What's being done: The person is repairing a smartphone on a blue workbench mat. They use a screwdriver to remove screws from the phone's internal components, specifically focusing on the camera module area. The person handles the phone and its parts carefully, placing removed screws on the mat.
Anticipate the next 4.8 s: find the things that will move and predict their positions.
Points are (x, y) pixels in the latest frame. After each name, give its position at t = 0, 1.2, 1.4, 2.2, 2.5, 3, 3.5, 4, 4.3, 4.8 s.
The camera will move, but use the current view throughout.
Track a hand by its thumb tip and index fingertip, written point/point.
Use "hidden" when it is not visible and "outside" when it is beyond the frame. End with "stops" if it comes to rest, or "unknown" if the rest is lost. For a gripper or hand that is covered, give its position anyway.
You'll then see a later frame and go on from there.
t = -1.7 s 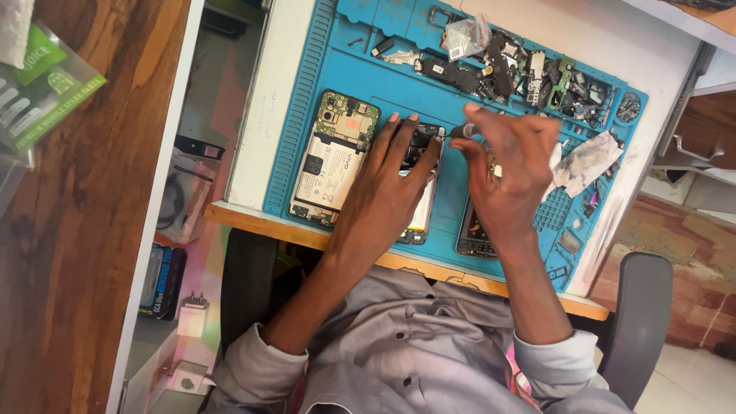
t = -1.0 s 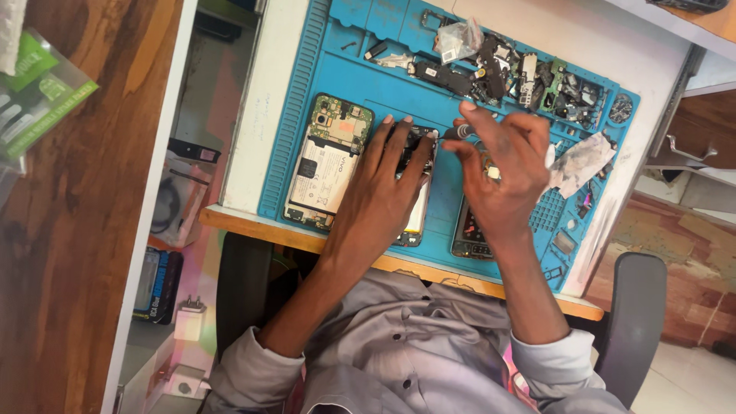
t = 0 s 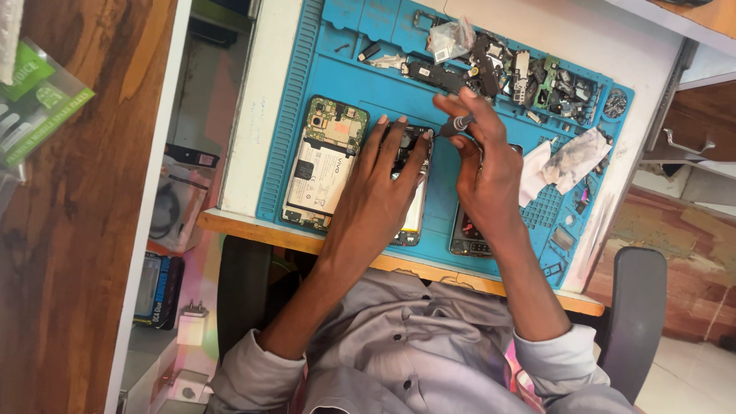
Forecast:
silver precision screwdriver: (454, 125) (487, 116) (491, 117) (476, 101) (475, 102) (443, 124) (443, 118) (445, 123) stops
left hand: (413, 176)/(423, 136) (418, 179)/(425, 137) (420, 179)/(425, 137) (408, 178)/(422, 140) (411, 178)/(421, 140) (401, 180)/(411, 145) (382, 173)/(369, 157) (367, 168)/(382, 144) (368, 177)/(378, 147) (396, 176)/(379, 145)
right hand: (468, 140)/(467, 94) (470, 128)/(519, 84) (473, 124)/(532, 79) (457, 103)/(508, 57) (454, 107)/(508, 54) (460, 127)/(447, 95) (459, 125)/(449, 87) (455, 130)/(448, 92) (462, 129)/(450, 90) (445, 131)/(455, 92)

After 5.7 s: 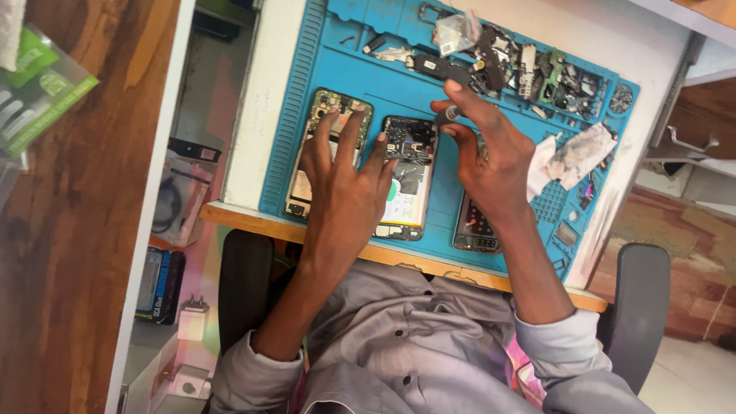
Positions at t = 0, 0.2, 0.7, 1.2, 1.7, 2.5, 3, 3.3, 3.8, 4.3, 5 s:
silver precision screwdriver: (447, 115) (523, 95) (538, 191) (537, 180) (445, 131) (434, 127) (436, 130) (436, 130) (438, 130) (422, 137) (407, 144)
left hand: (394, 166)/(383, 139) (392, 167)/(381, 141) (388, 162)/(382, 144) (386, 160)/(378, 144) (359, 171)/(386, 144) stops
right hand: (452, 122)/(452, 82) (500, 102)/(565, 61) (523, 197)/(574, 165) (526, 189)/(583, 147) (425, 140)/(479, 90) (413, 140)/(471, 93) (414, 142)/(472, 97) (416, 142)/(476, 97) (418, 141)/(478, 94) (406, 145)/(454, 101) (402, 150)/(428, 107)

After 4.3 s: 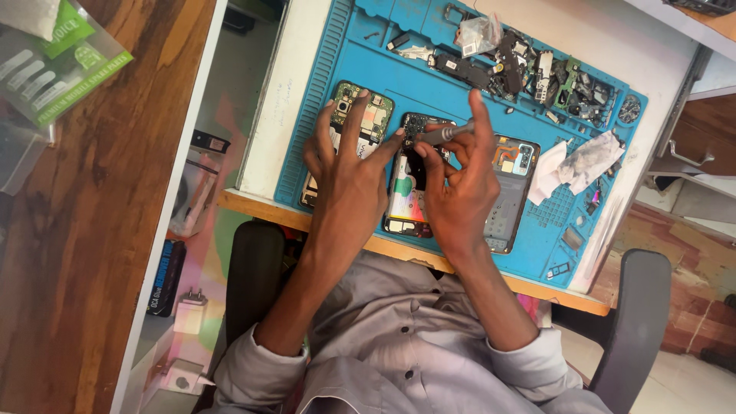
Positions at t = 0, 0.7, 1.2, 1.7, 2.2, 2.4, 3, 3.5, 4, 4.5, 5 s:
silver precision screwdriver: (443, 135) (428, 141) (418, 140) (419, 138) (413, 141) (409, 140) (419, 145) (415, 133) stops
left hand: (381, 167)/(399, 138) (379, 168)/(401, 135) (379, 168)/(398, 137) (381, 169)/(398, 135) (381, 169)/(398, 134) (380, 170)/(395, 137) (382, 169)/(398, 134) (384, 169)/(404, 134) (393, 169)/(397, 131) stops
right hand: (424, 143)/(478, 100) (420, 147)/(453, 105) (442, 150)/(424, 115) (432, 151)/(426, 113) (420, 150)/(413, 121) (429, 154)/(401, 126) (409, 147)/(426, 116) (439, 154)/(419, 107) (434, 147)/(431, 106) (420, 145)/(426, 103) (427, 153)/(422, 108)

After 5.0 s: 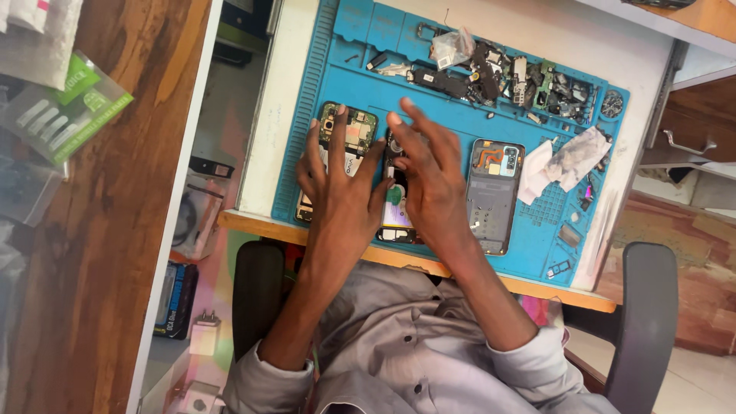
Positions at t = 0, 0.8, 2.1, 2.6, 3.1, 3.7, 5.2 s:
silver precision screwdriver: (396, 145) (553, 142) (486, 120) (436, 98) (431, 96) (428, 97) (399, 111)
left hand: (386, 182)/(378, 140) (394, 188)/(388, 157) (429, 214)/(431, 187) (428, 213)/(427, 184) (426, 215)/(425, 186) (415, 216)/(425, 187) (410, 218)/(419, 194)
right hand: (409, 162)/(395, 120) (537, 149)/(602, 117) (468, 129)/(515, 87) (421, 104)/(469, 58) (413, 104)/(463, 54) (411, 108)/(458, 56) (410, 119)/(398, 83)

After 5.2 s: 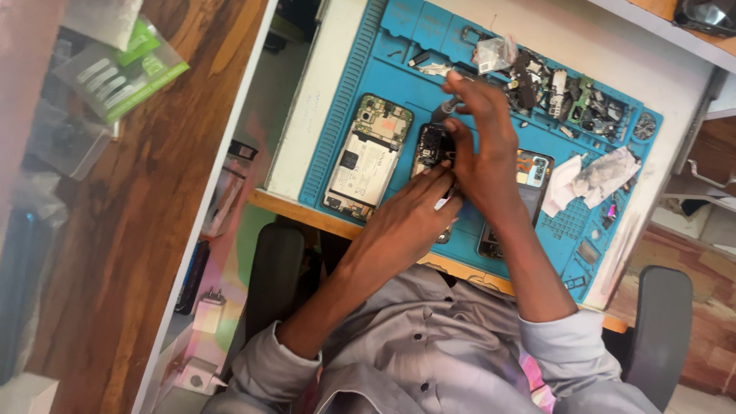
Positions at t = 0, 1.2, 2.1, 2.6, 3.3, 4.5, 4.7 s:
silver precision screwdriver: (446, 108) (509, 95) (587, 213) (577, 206) (540, 192) (497, 140) (496, 140)
opened black smartphone with green battery sticker: (432, 183) (438, 182) (449, 183) (445, 180) (455, 180) (443, 178) (443, 178)
left hand: (440, 216)/(452, 193) (465, 224)/(459, 209) (473, 212)/(478, 195) (469, 213)/(476, 193) (492, 221)/(492, 200) (442, 194)/(432, 176) (441, 194)/(431, 178)
right hand: (453, 118)/(452, 80) (491, 107)/(561, 66) (569, 218)/(631, 193) (561, 214)/(618, 187) (533, 200)/(584, 163) (479, 151)/(538, 114) (478, 152)/(538, 112)

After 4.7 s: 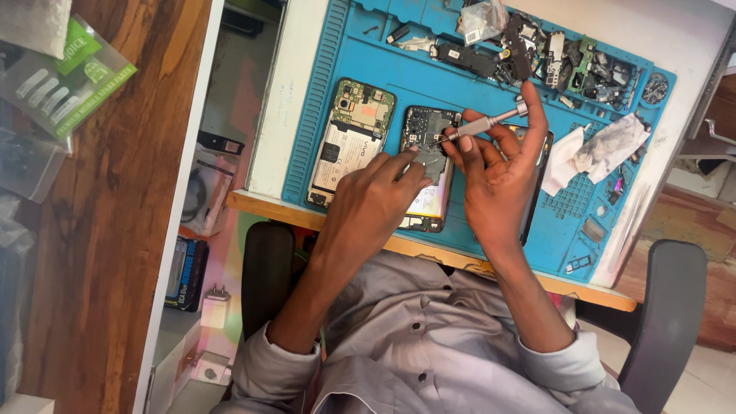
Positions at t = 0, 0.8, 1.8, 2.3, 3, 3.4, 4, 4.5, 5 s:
silver precision screwdriver: (483, 124) (486, 128) (484, 128) (485, 129) (484, 129) (443, 143) (449, 138) (454, 133) (441, 138)
left hand: (426, 187)/(415, 169) (411, 183)/(413, 162) (403, 186)/(413, 164) (401, 187)/(413, 165) (402, 187)/(412, 166) (404, 184)/(412, 166) (414, 175)/(409, 169) (410, 172)/(410, 162) (410, 167)/(414, 156)
right hand: (463, 139)/(528, 89) (463, 141)/(526, 95) (460, 140)/(527, 97) (460, 142)/(527, 100) (458, 140)/(529, 98) (460, 157)/(444, 120) (460, 150)/(453, 107) (466, 145)/(462, 103) (450, 149)/(442, 110)

